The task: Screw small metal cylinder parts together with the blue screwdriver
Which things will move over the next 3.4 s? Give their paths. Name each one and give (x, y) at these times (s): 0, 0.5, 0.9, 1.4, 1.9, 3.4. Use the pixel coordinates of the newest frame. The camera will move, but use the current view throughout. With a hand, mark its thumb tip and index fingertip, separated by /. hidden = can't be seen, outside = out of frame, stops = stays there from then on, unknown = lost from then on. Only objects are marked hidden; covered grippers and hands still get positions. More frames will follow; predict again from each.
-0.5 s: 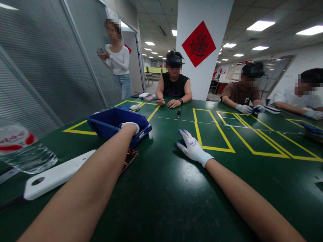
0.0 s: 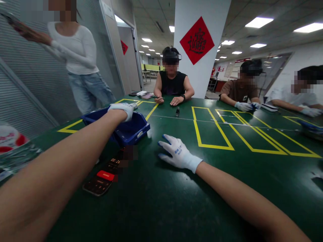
left hand: (142, 112)/(132, 110) (166, 109)/(161, 104) (179, 128)/(176, 126) (180, 136)/(181, 128) (181, 135)/(179, 135) (182, 139)/(182, 127)
right hand: (161, 158)/(160, 143) (122, 180)/(120, 157) (159, 169)/(158, 152) (209, 147)/(208, 141) (207, 148)/(207, 141) (236, 134)/(240, 133)

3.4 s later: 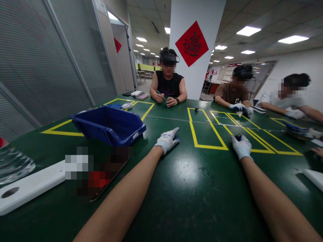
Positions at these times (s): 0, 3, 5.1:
left hand: (179, 140)/(179, 128) (178, 139)/(179, 136) (178, 139)/(179, 136)

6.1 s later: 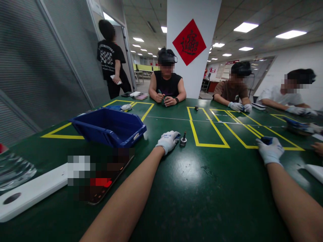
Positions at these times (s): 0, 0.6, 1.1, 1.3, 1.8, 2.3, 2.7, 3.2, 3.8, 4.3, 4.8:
black cylindrical housing: (266, 141) (272, 141) (245, 131) (173, 148) (169, 147) (165, 147) (221, 138) (206, 142) (203, 136) (233, 130) (215, 132)
right hand: (257, 139)/(266, 140) (263, 141)/(269, 143) (239, 131)/(244, 127) (170, 156)/(163, 146) (128, 173)/(124, 168) (162, 152)/(160, 147) (215, 141)/(222, 131) (203, 146)/(202, 139) (199, 138)/(202, 126) (228, 130)/(231, 127) (251, 141)/(260, 139)

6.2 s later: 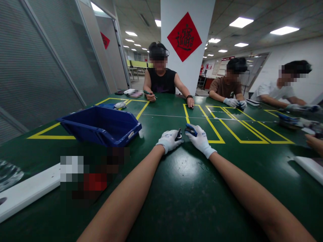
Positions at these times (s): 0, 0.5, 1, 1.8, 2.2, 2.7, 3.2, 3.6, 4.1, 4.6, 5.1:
small metal cylinder with shaft: (179, 136) (179, 133) hidden hidden hidden hidden (172, 113) (172, 113) (172, 113) hidden hidden
black cylindrical housing: (191, 130) (185, 133) (176, 122) (170, 104) (171, 108) (168, 108) (168, 105) (174, 108) (167, 106) (167, 108) (166, 104)
left hand: (183, 141)/(181, 133) (181, 139)/(179, 124) (176, 133)/(169, 120) (173, 122)/(167, 117) stops
right hand: (187, 133)/(188, 125) (183, 132)/(184, 129) (172, 128)/(175, 124) (170, 111)/(176, 107) (171, 111)/(174, 108) (171, 110)/(173, 106) (172, 104)/(175, 101) (185, 104)/(183, 106) (171, 106)/(172, 107) (169, 113)/(172, 112) (180, 107)/(185, 105)

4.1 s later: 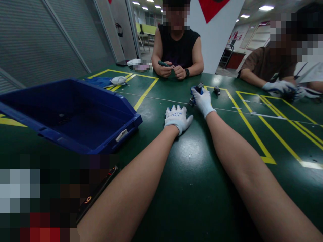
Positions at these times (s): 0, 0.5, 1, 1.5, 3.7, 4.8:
left hand: (193, 115)/(185, 109) (193, 116)/(185, 108) (192, 115)/(185, 108) (219, 160)/(217, 127) (114, 109)/(105, 104) (219, 168)/(210, 150)
right hand: (193, 88)/(192, 89) (187, 99)/(190, 98) (206, 91)/(215, 88) (240, 123)/(223, 122) (217, 231)/(207, 194) (247, 148)/(245, 139)

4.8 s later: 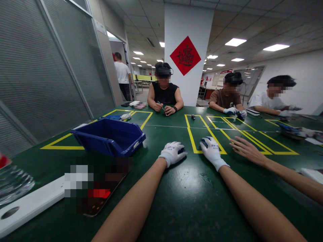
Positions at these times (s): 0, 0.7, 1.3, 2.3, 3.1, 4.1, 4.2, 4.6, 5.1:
small metal cylinder with shaft: hidden (177, 142) (180, 151) (182, 148) stops
black cylindrical housing: hidden (230, 141) (193, 133) (260, 144) (258, 146) (262, 146) (261, 146) (256, 144) (251, 143)
left hand: (187, 153)/(184, 147) (176, 145)/(177, 139) (179, 144)/(178, 143) (189, 153)/(183, 148) stops
right hand: (202, 143)/(202, 139) (224, 141)/(229, 141) (188, 135)/(191, 127) (256, 144)/(261, 141) (253, 147)/(260, 143) (253, 145)/(262, 145) (252, 145)/(261, 144) (249, 145)/(255, 141) (243, 144)/(250, 139)

